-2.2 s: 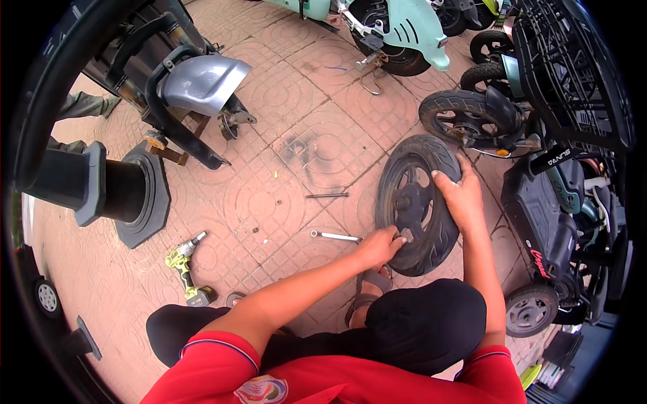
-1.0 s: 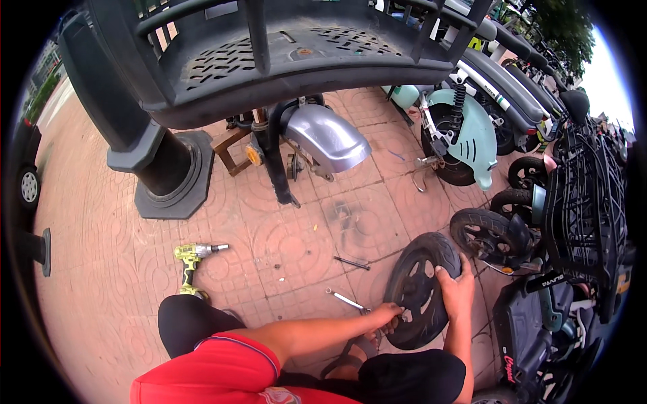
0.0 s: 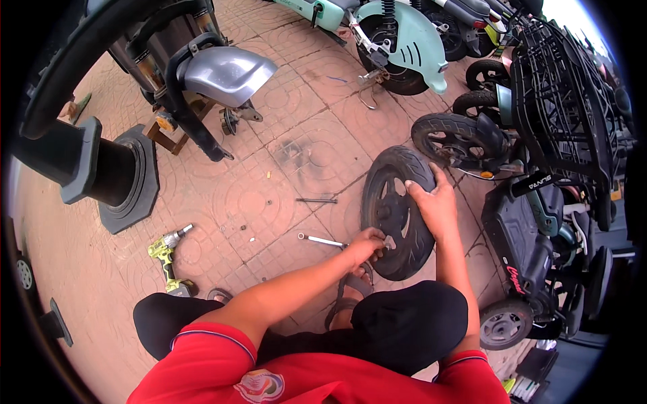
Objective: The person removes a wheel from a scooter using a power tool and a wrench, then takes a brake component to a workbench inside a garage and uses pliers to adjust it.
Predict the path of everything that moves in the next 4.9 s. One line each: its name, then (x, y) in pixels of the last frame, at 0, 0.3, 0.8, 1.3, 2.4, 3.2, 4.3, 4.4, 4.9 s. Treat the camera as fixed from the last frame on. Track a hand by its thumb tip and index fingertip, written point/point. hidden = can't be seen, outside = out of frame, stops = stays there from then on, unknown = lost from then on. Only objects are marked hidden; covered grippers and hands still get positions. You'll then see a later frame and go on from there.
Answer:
black scooter wheel with tire: (398, 213) (402, 214) (403, 214) (408, 214) (407, 215) (404, 210) (391, 180) (390, 178) (390, 185)
left hand: (385, 236)/(385, 241) (383, 237)/(385, 243) (316, 235)/(314, 230) (303, 232)/(300, 230) (311, 225)/(311, 212) (351, 208)/(355, 198) (298, 210)/(304, 201) (298, 206)/(304, 197) (281, 206)/(286, 197)
right hand: (413, 184)/(434, 165) (413, 184)/(434, 167) (419, 184)/(436, 168) (429, 184)/(443, 168) (425, 189)/(444, 171) (424, 181)/(440, 163) (397, 167)/(418, 150) (394, 167)/(417, 149) (404, 183)/(416, 168)

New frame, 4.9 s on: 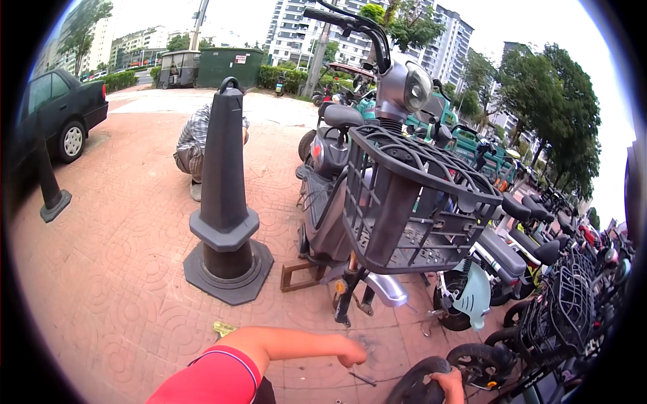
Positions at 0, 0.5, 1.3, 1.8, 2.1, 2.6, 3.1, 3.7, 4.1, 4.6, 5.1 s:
black scooter wheel with tire: (418, 383) (437, 393) outside stops
round drum brake plate: hidden hidden (337, 306) (369, 327) (396, 345) (389, 354) (392, 357) (391, 355) (389, 357) (386, 357) (395, 358)
brake cable with metal rod end: hidden hidden hidden (361, 300) (386, 314) (384, 319) stops
small silver adjuster nut: hidden hidden hidden hidden hidden (399, 366) (393, 369) (388, 369) (385, 369) (382, 369) hidden
left hand: (346, 365)/(352, 362) (322, 349)/(323, 340) (335, 309)/(325, 297) (351, 328)/(354, 325) (373, 344)/(381, 340) (374, 354)/(380, 343) (382, 374)/(392, 338) (379, 371)/(394, 339) (377, 376)/(394, 339) (377, 370)/(393, 344) (375, 371)/(394, 344)
right hand: (432, 377)/(442, 372) (441, 394)/(465, 376) outside/(389, 400) outside/(410, 396) (412, 380)/(416, 374) (401, 365)/(394, 369) (394, 368)/(388, 370) (390, 368)/(384, 373) (388, 368)/(385, 374) (384, 370)/(386, 372) (380, 368)/(384, 371)

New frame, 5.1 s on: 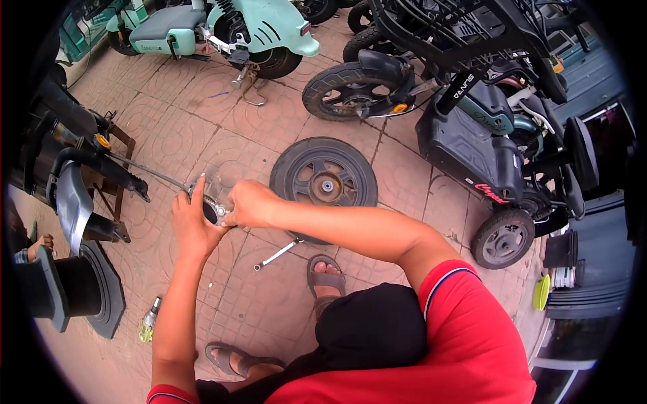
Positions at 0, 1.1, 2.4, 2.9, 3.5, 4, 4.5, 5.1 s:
round drum brake plate: (207, 210) (212, 208) (214, 200) stops
left hand: (228, 223)/(203, 178) (223, 215)/(197, 172) (232, 207)/(189, 165) (231, 206)/(189, 164) (230, 203)/(189, 162) (229, 199)/(188, 162) (227, 204)/(187, 165) (226, 204)/(188, 165)
right hand: (224, 220)/(237, 212) (236, 187)/(239, 195) (233, 196)/(235, 193) (235, 185)/(236, 187) (233, 185)/(237, 195) (230, 189)/(233, 191) (234, 190)/(236, 188) (235, 192)/(233, 187)

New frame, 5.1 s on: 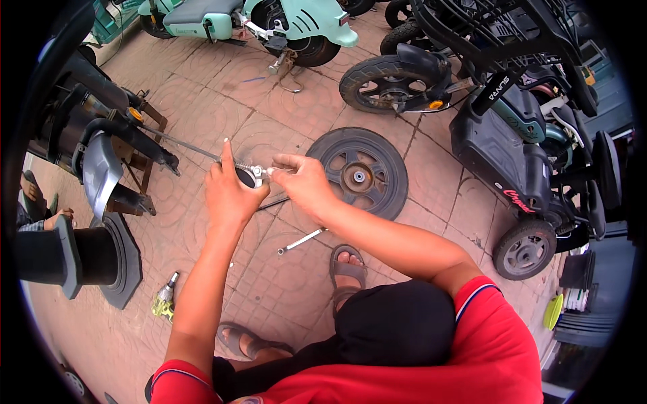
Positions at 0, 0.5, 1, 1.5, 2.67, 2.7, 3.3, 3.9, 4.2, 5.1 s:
right hand: (270, 172)/(268, 167) (268, 168)/(273, 181) (270, 172)/(270, 172) (283, 184)/(269, 171) (282, 191)/(265, 185) (282, 192)/(264, 186) (281, 173)/(280, 166) (272, 170)/(275, 172) (270, 171)/(272, 174) (271, 166)/(273, 170)

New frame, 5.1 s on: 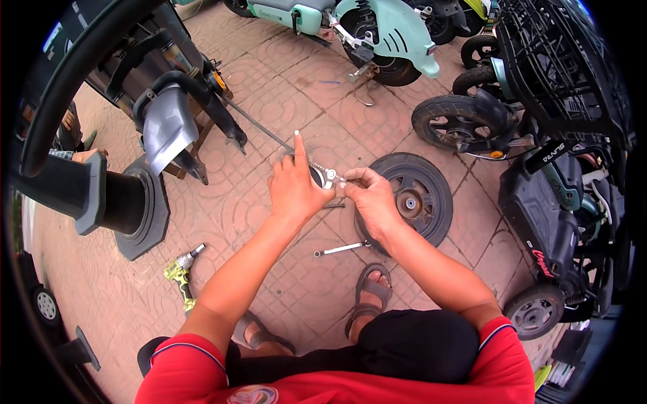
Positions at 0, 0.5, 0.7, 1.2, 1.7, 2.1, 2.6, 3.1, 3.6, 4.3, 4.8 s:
round drum brake plate: (316, 178) (314, 178) (313, 179) (313, 181) (311, 190) (328, 208) (336, 248) (329, 282) (335, 278) stops
brake cable with metal rod end: (271, 135) (270, 135) (269, 136) (269, 134) (269, 134) (273, 142) (280, 146) (280, 153) (278, 151) (262, 146) (272, 151)
left hand: (328, 188)/(292, 136) (327, 188)/(292, 137) (327, 189)/(291, 139) (327, 194)/(293, 138) (308, 178)/(285, 142) (284, 153)/(282, 147) (288, 156)/(296, 153) (293, 166)/(303, 159) (298, 170)/(302, 158) (261, 133)/(272, 140) (284, 158)/(295, 154)
right hand: (343, 173)/(342, 177) (340, 175)/(338, 181) (340, 178)/(339, 180) (348, 179)/(343, 178) (332, 182)/(333, 188) (346, 206)/(348, 210) (354, 242)/(353, 249) (346, 278)/(346, 281) (329, 221)/(334, 204) (306, 199)/(300, 200) (317, 197)/(308, 193)

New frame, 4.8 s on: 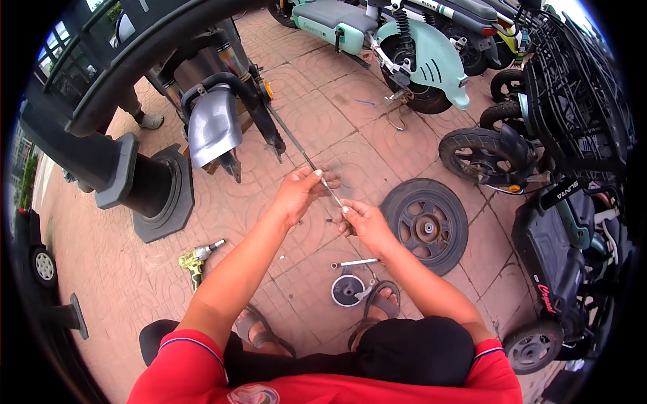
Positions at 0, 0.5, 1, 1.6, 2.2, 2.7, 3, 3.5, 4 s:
brake cable with metal rod end: (308, 161) (308, 154) (282, 134) (312, 151) (310, 153) (310, 153) (310, 151) (285, 121) (285, 121)
left hand: (320, 169)/(329, 167) (314, 165)/(320, 162) (295, 149)/(299, 144) (321, 173)/(329, 168) (326, 179)/(335, 173) (326, 178)/(335, 172) (325, 177)/(330, 168) (308, 174)/(302, 163) (327, 217)/(327, 206)
right hand: (345, 209)/(336, 205) (363, 230)/(357, 228) (405, 299)/(405, 295) (396, 314)/(403, 310) (380, 315)/(406, 305) (382, 312)/(402, 308) (382, 311)/(401, 307) (381, 313)/(404, 305) (375, 315)/(404, 302)

